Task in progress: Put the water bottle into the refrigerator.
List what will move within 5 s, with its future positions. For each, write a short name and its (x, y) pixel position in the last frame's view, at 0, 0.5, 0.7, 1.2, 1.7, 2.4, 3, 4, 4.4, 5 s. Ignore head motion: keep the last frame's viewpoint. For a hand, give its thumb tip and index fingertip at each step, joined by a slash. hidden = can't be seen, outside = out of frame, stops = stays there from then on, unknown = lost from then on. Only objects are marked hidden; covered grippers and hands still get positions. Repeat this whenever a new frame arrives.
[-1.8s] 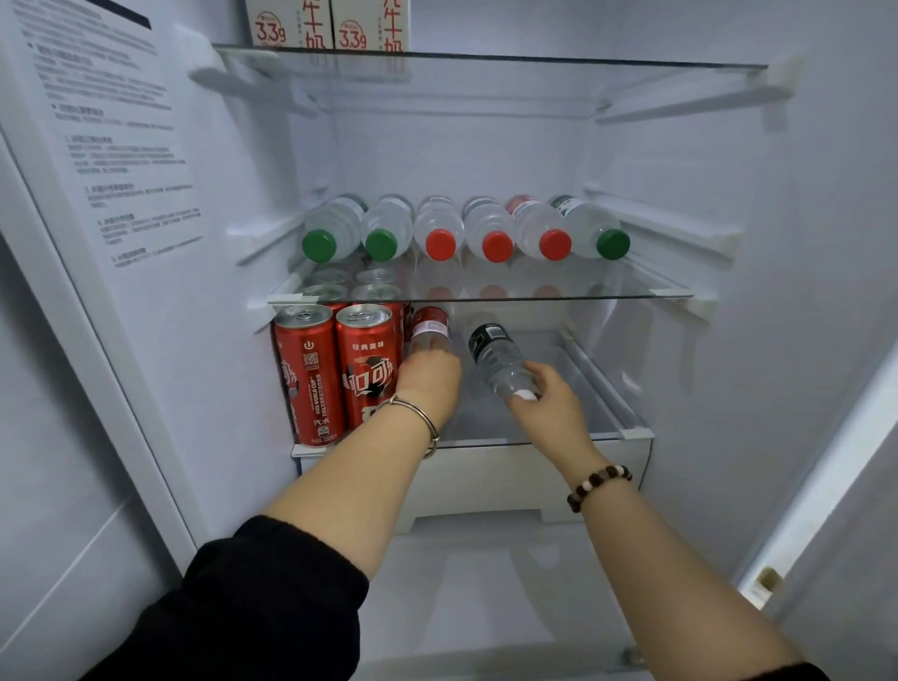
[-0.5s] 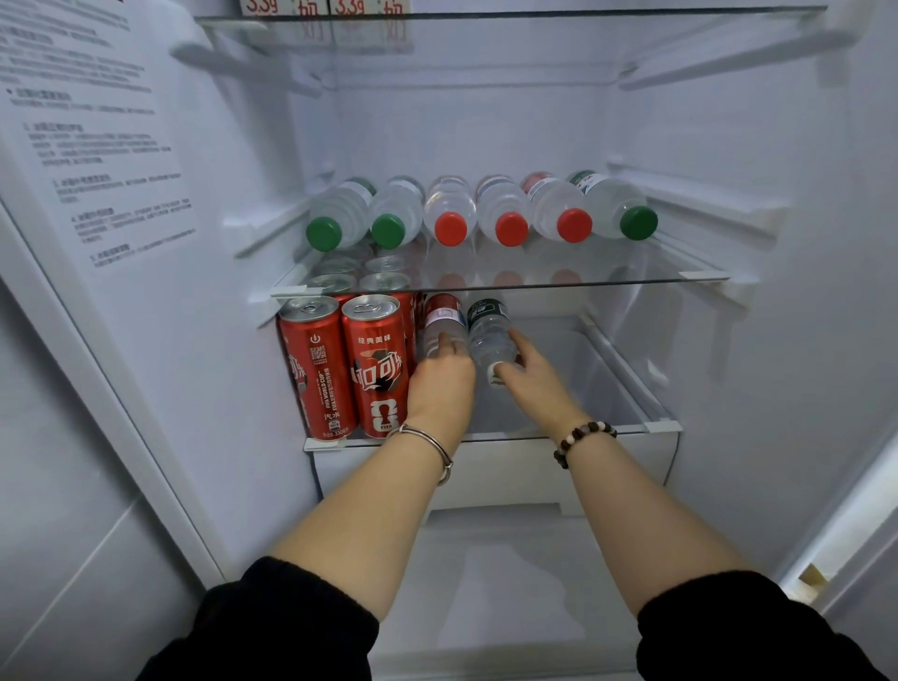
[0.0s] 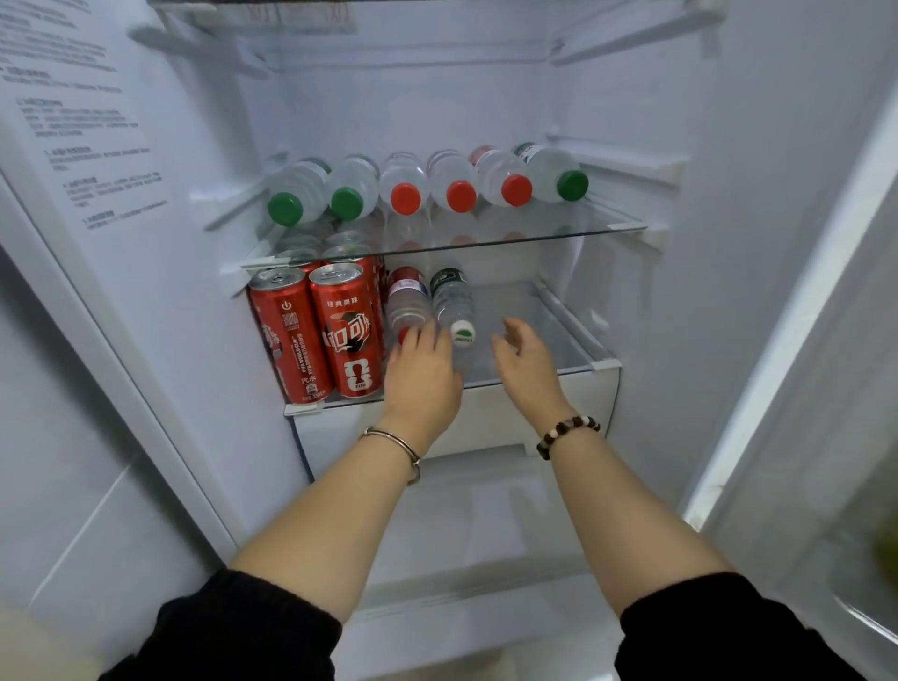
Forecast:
left hand: (454, 365)/(443, 319) (595, 564)/(595, 507) outside/(721, 630) unknown
right hand: (493, 334)/(502, 314) (640, 588)/(661, 548) outside unknown

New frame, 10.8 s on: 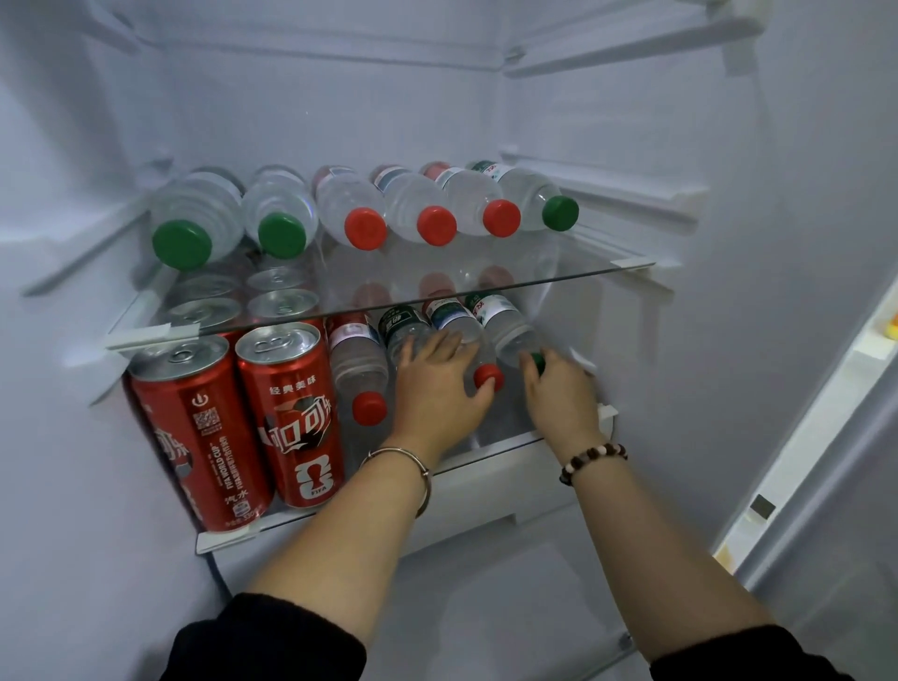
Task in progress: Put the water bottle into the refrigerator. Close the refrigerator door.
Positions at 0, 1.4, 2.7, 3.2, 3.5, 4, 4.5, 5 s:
red-capped water bottle: (460, 334) (514, 387) (514, 387) (514, 387) (514, 387) hidden hidden hidden
green-capped water bottle: (507, 329) (572, 378) (572, 378) (572, 378) (572, 378) hidden hidden hidden
white refrigerator door: (842, 562) (842, 562) hidden hidden hidden hidden (818, 436) (556, 304)
left hand: (492, 371)/(476, 334) outside unknown
right hand: (526, 349)/(533, 372) outside unknown

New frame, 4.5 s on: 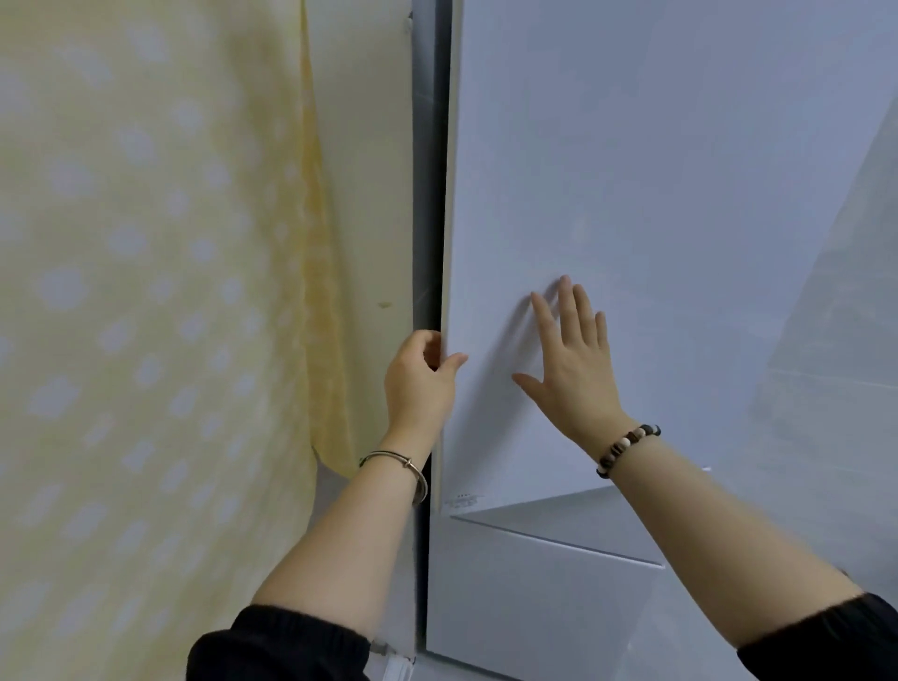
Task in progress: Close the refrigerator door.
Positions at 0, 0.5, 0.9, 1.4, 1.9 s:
white refrigerator door: (638, 232) (607, 219) (596, 223) (591, 230) (611, 228)
left hand: (461, 352)/(447, 344) (440, 311)/(435, 311) (447, 306)/(441, 304) (454, 300)/(441, 299) (478, 300)/(447, 276)
right hand: (517, 371)/(539, 293) (509, 343)/(506, 264) (512, 334)/(504, 262) (512, 335)/(504, 264) (520, 325)/(509, 264)

